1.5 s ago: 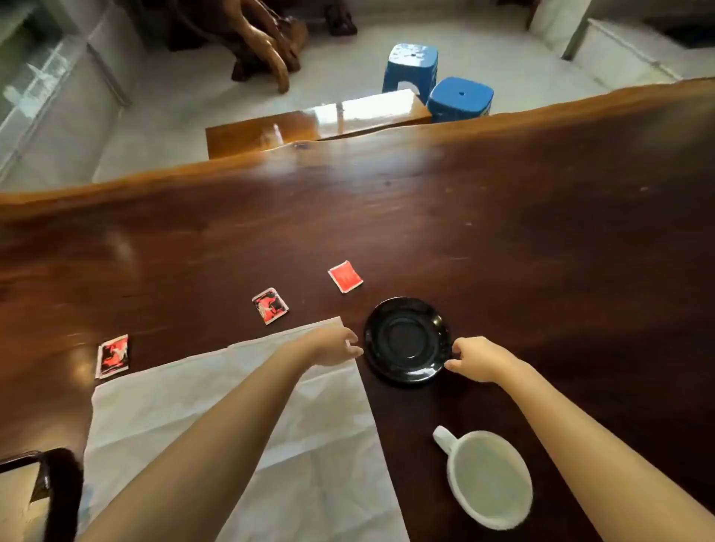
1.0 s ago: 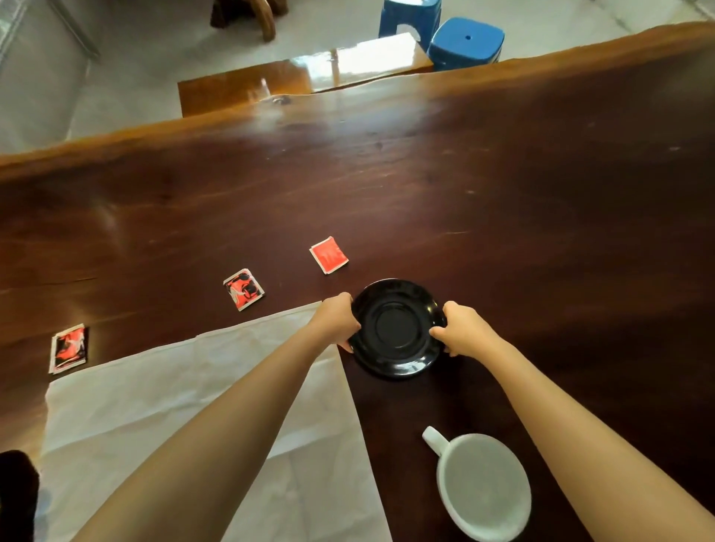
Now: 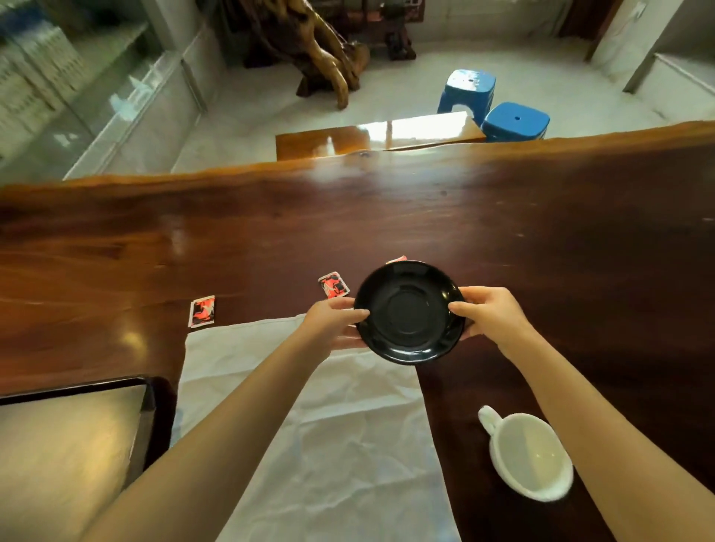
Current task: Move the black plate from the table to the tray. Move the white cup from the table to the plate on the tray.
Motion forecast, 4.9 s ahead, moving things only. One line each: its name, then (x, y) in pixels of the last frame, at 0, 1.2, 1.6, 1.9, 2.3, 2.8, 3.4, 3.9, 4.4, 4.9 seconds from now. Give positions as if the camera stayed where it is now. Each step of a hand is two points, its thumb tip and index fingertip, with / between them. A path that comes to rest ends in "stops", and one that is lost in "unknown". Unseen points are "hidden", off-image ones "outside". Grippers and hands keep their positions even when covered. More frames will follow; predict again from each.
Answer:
black plate: (409, 312) outside outside outside stops
left hand: (368, 315)/(371, 308) outside outside outside outside outside (172, 452)/(189, 437) (371, 498)/(374, 479) (465, 452)/(462, 426) (472, 420)/(490, 417)
right hand: (452, 307)/(443, 293) (17, 435)/(20, 420) (9, 446)/(22, 428) (21, 445)/(35, 427) (19, 446)/(38, 425) (44, 439)/(67, 421) (258, 481)/(286, 449) outside/(463, 529) (547, 532)/(556, 504) (531, 493)/(543, 464)

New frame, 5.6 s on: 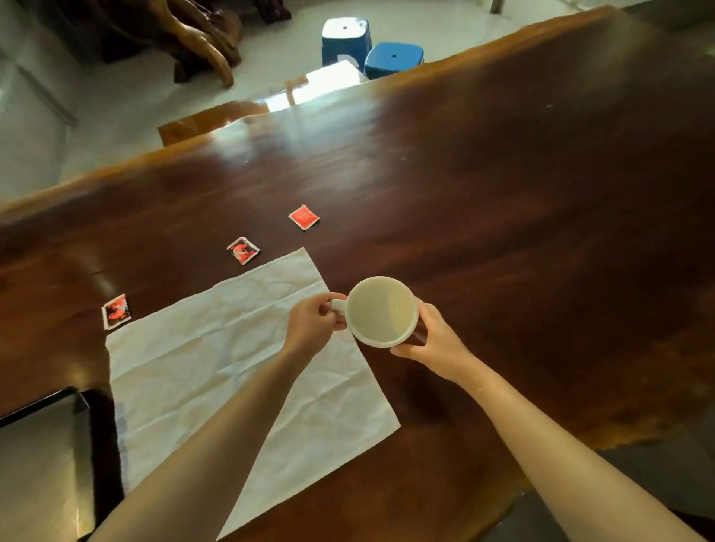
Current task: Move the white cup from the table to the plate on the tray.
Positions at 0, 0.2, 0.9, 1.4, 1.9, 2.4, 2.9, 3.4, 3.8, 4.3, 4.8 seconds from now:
white cup: (381, 312) (330, 311) (23, 439) outside outside outside outside outside outside outside outside
left hand: (331, 315)/(346, 302) (273, 328)/(294, 307) outside outside outside outside outside outside outside outside outside
right hand: (387, 347)/(396, 296) (339, 353)/(344, 294) (23, 498)/outside outside outside outside outside outside outside outside outside

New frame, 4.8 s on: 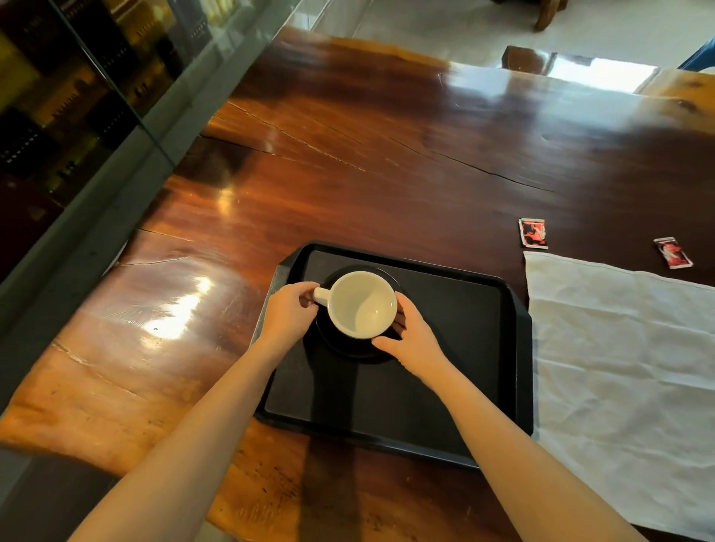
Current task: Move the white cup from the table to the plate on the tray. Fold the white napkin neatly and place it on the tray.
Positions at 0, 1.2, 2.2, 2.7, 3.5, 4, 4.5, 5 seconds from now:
white cup: (362, 304) (318, 289) (318, 289) hidden hidden hidden hidden hidden
white cloth napkin: (631, 380) (631, 380) (625, 400) (640, 403) (672, 413) (658, 404) (678, 412) (674, 406)
left hand: (311, 304)/(321, 287) (631, 449)/(616, 409) (614, 357)/(601, 323) (639, 370)/(631, 335) (673, 383)/(671, 351) (631, 417)/(602, 370) (671, 452)/(645, 398) (594, 515)/(632, 497)
right hand: (371, 341)/(389, 292) (697, 454)/(698, 423) (680, 385)/(689, 356) outside outside outside outside outside

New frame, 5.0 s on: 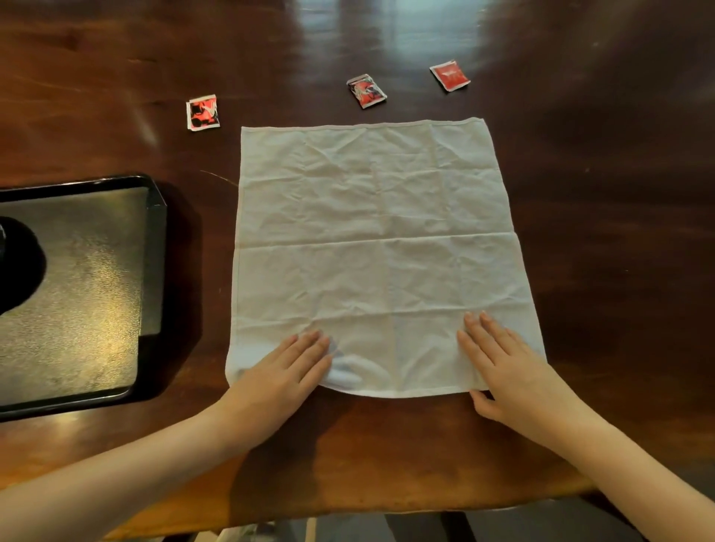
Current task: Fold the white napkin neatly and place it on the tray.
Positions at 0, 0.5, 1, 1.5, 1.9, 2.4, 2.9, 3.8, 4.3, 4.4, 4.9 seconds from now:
white cloth napkin: (382, 251) (375, 226) (380, 179) (369, 182) (368, 185) (368, 185) (368, 179) (363, 176) stops
left hand: (288, 393)/(321, 359) (269, 276)/(275, 279) (252, 120)/(250, 121) (246, 118)/(251, 133) (306, 135)/(309, 105) (291, 139)/(273, 115) (325, 132)/(305, 104) (285, 166)/(260, 137) (283, 168)/(259, 139) (283, 168)/(260, 140) (291, 190)/(277, 164)
right hand: (467, 381)/(460, 320) (509, 330)/(499, 313) (515, 136)/(515, 134) (486, 115)/(484, 127) (400, 125)/(407, 96) (396, 143)/(403, 114) (455, 144)/(468, 118) (448, 132)/(469, 113) (416, 175)/(429, 147) (454, 178)/(470, 153) (461, 200)/(473, 164)

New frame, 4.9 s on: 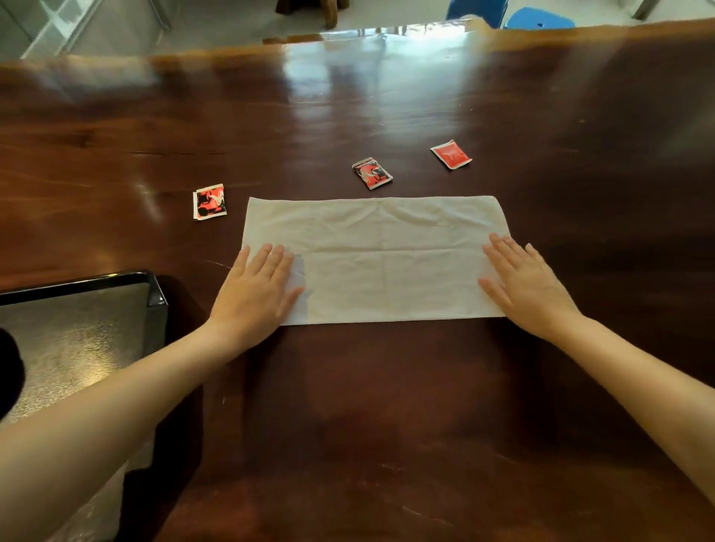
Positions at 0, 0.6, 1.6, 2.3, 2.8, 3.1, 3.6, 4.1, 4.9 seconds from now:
white cloth napkin: (379, 258) (376, 255) (368, 240) (368, 239) (367, 240) (367, 240) (367, 240) (374, 240) (408, 168)
left hand: (303, 280)/(286, 250) (225, 314)/(248, 309) (248, 210)/(242, 220) (244, 219)/(237, 222) (309, 232)/(295, 206) (293, 234)/(268, 210) (291, 234)/(259, 209) (291, 235)/(260, 209) (370, 149)/(350, 106)
right hand: (481, 278)/(488, 241) (515, 304)/(508, 300) (490, 201)/(498, 210) (489, 197)/(497, 207) (333, 239)/(331, 210) (416, 223)/(417, 195) (449, 217)/(457, 189) (494, 223)/(518, 226) (486, 72)/(485, 89)

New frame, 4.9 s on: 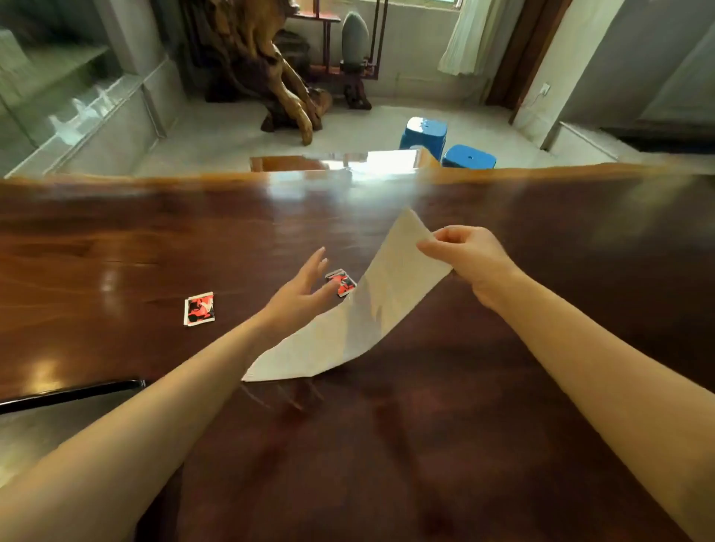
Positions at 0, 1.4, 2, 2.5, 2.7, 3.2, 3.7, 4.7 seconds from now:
white cloth napkin: (366, 313) (363, 255) (350, 521) (342, 499) (347, 468) (344, 446) (338, 432) (335, 432)
left hand: (340, 281)/(326, 247) (319, 245)/(322, 235) outside (313, 449)/(316, 451) (307, 384)/(304, 364) (320, 362)/(320, 362) (293, 349)/(307, 354) (356, 503)/(324, 466)
right hand: (417, 241)/(417, 250) (410, 246)/(410, 238) outside outside (371, 463)/(368, 465) (357, 375)/(348, 376) (333, 356)/(332, 355) (316, 399)/(297, 375)

